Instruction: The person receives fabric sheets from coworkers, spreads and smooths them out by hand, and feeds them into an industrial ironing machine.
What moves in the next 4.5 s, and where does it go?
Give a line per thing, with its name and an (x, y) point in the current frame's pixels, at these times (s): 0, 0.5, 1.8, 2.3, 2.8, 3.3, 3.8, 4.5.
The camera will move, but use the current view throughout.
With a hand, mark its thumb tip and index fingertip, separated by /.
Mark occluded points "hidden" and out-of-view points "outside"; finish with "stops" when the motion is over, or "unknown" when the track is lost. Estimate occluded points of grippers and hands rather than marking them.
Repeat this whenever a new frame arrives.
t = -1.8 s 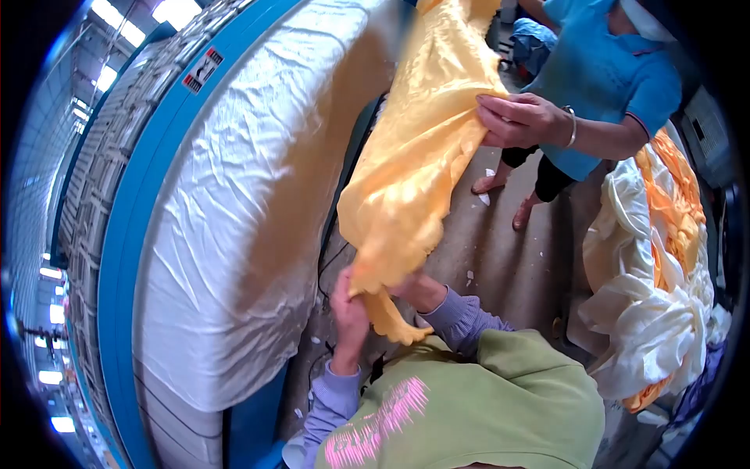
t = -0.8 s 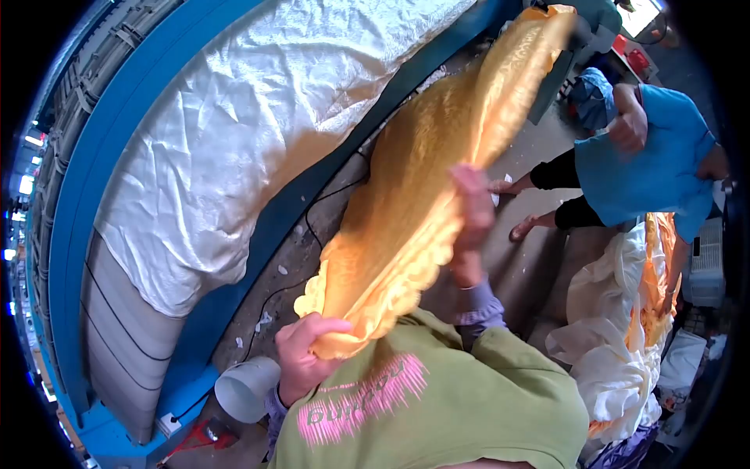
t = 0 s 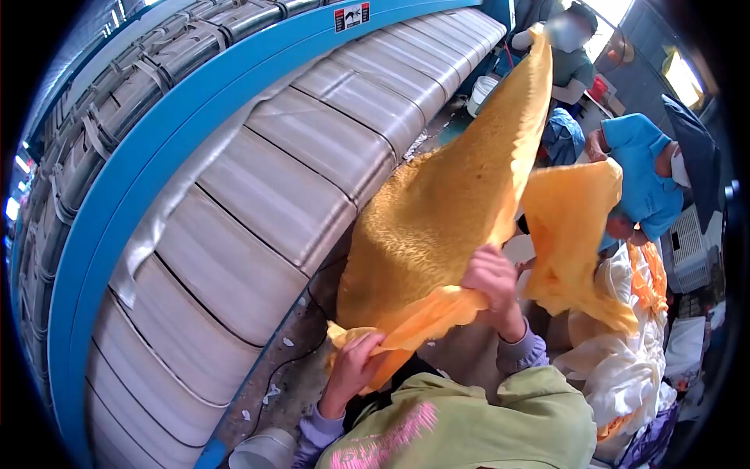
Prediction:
golden patterned cloth: (439, 223) (338, 232) (323, 190) (332, 206) (383, 168) (383, 168) (383, 168) hidden
pale yellow satin cloth: (568, 234) (568, 234) (568, 234) (568, 234) (568, 234) (606, 191) (551, 218) (510, 200)
left hand: (383, 350)/(380, 341) (184, 354)/(184, 358) (262, 377)/(263, 370) (293, 339)/(288, 326) (373, 327)/(366, 314) (485, 273)/(472, 241) (448, 237)/(442, 231) (466, 189)/(466, 187)
right hand: (451, 303)/(463, 286) (310, 199)/(299, 180) (381, 288)/(374, 267) (460, 310)/(457, 312) (514, 275)/(522, 282) (537, 213)/(529, 212) (549, 243)/(542, 239) (453, 275)/(454, 265)

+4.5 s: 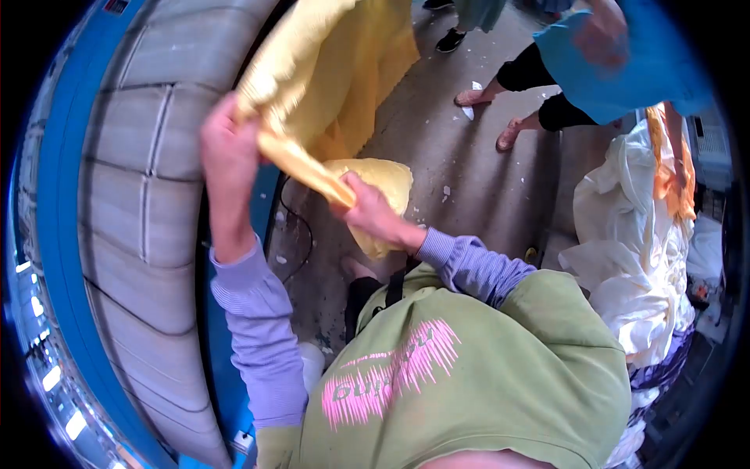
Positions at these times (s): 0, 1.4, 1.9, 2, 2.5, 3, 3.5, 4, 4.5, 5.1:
pale yellow satin cloth: (334, 94) (96, 261) (120, 201) (108, 224) (172, 130) (177, 81) (177, 81) (177, 81) hidden hidden
light orange satin cloth: hidden (509, 152) (509, 152) (509, 152) (509, 152) (509, 152) (540, 76) (419, 83) (365, 139) (206, 259)
left hand: (261, 107)/(269, 98) (95, 331)/(97, 326) (223, 258)/(229, 252) (218, 274)/(226, 268) (170, 310)/(168, 296) (284, 270)/(279, 254) (438, 243)/(413, 179) (269, 100)/(272, 100) (340, 207)/(317, 184) (189, 268)/(189, 253)
right hand: (335, 207)/(340, 190) (155, 300)/(136, 269) (106, 295)/(92, 266) (138, 281)/(119, 259) (462, 227)/(476, 224) (585, 161)/(604, 170) (410, 178)/(418, 147) (337, 222)/(338, 206) (327, 289)/(344, 273) (325, 312)/(332, 303)

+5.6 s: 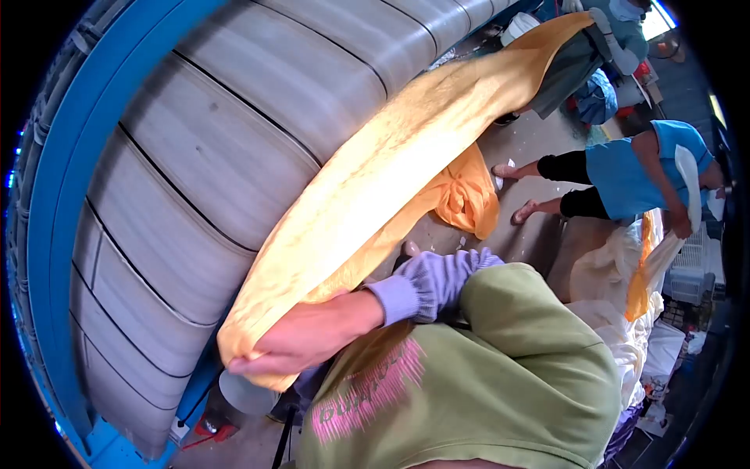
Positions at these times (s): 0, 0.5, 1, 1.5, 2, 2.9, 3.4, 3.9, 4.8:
light orange satin cloth: (381, 188) (333, 201) (286, 213) (261, 199) (290, 163) (396, 136) (439, 68) (446, 76) (446, 76)
white satin sheet: (674, 229) (674, 229) (674, 229) (674, 229) (674, 229) (674, 229) (674, 229) (629, 194) (441, 161)
left hand: (337, 334)/(310, 277) (271, 343)/(236, 335) (260, 368)/(231, 373) (243, 368)/(215, 363) (275, 313)/(270, 309) (277, 324)/(271, 316) (340, 281)/(322, 273) (453, 254)/(439, 244) (485, 252)/(463, 214)
right hand: (248, 372)/(282, 361) (182, 447)/(183, 438) (126, 450)/(127, 440) (80, 327)/(85, 302) (141, 288)/(120, 238) (469, 260)/(466, 260) (606, 220)/(615, 224) (576, 198)/(569, 187) (547, 187)/(519, 180)

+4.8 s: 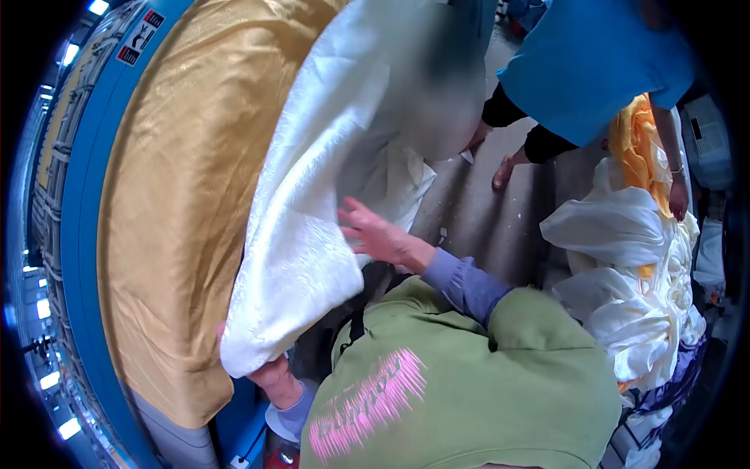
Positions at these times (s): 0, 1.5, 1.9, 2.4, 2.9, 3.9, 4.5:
white satin sheet: (322, 199) (402, 5) (365, 130) (377, 95) (306, 162) (142, 339) (112, 385)
left hand: (230, 351)/(222, 320) outside (257, 117)/(269, 106) (294, 255)/(290, 240) (293, 301)/(281, 288) (234, 384)/(227, 376) (209, 373)/(203, 364)

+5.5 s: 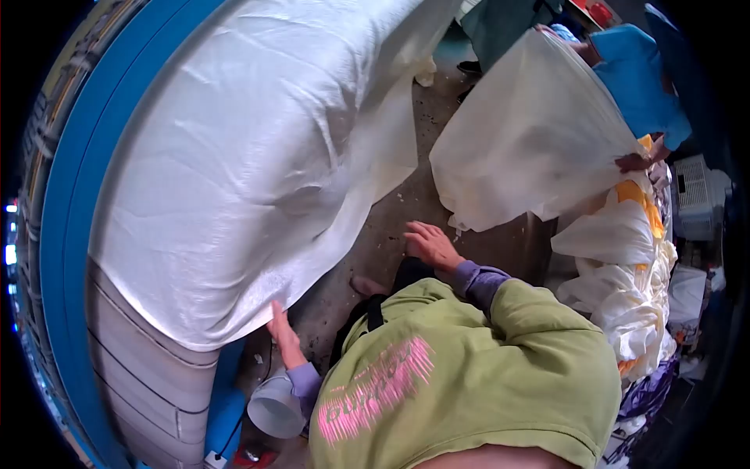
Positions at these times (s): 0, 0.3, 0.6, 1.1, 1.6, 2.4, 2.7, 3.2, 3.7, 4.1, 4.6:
white satin sheet: (264, 164) (292, 137) (361, 89) (545, 49) (545, 49) (545, 49) hidden hidden hidden hidden hidden
white satin sheet: (527, 141) (527, 141) (527, 141) (527, 141) (453, 114) (445, 143) (520, 105) (484, 90) (499, 120) (507, 126) (497, 128)
left hand: (273, 305)/(268, 300) (218, 375)/(217, 372) (231, 347)/(224, 341) (406, 217)/(396, 203) (522, 211)/(508, 168) (416, 232)/(375, 217) (575, 389)/(482, 311) (485, 189)/(449, 177) (569, 223)/(563, 216) (518, 203)/(521, 196) (483, 221)/(478, 225)
right hand: (419, 245)/(409, 234) (473, 256)/(474, 257) (500, 237)/(498, 242) (583, 165)/(612, 172) (466, 211)/(467, 199) (519, 180)/(514, 173) (505, 125)/(472, 125) (528, 142)/(520, 141) (580, 191)/(561, 200) (586, 188)/(577, 190) (570, 169)/(562, 132)

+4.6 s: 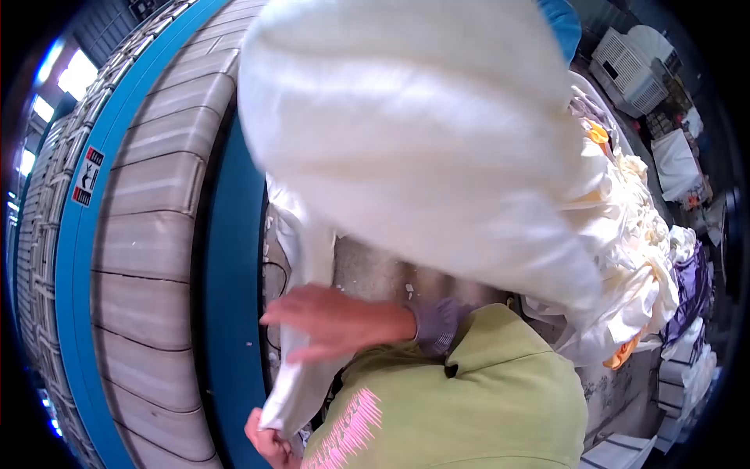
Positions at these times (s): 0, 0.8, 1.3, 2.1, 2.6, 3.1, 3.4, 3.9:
white satin sheet: (305, 264) (291, 253) (201, 309) outside hidden (178, 452) outside (153, 417)
left hand: (267, 421)/(271, 419) (257, 459)/(256, 450) (276, 451)/(278, 449) outside outside outside outside (230, 435)/(232, 427)
right hand: (296, 368)/(271, 332) (263, 419)/(222, 382) outside/(269, 453) outside outside outside outside outside

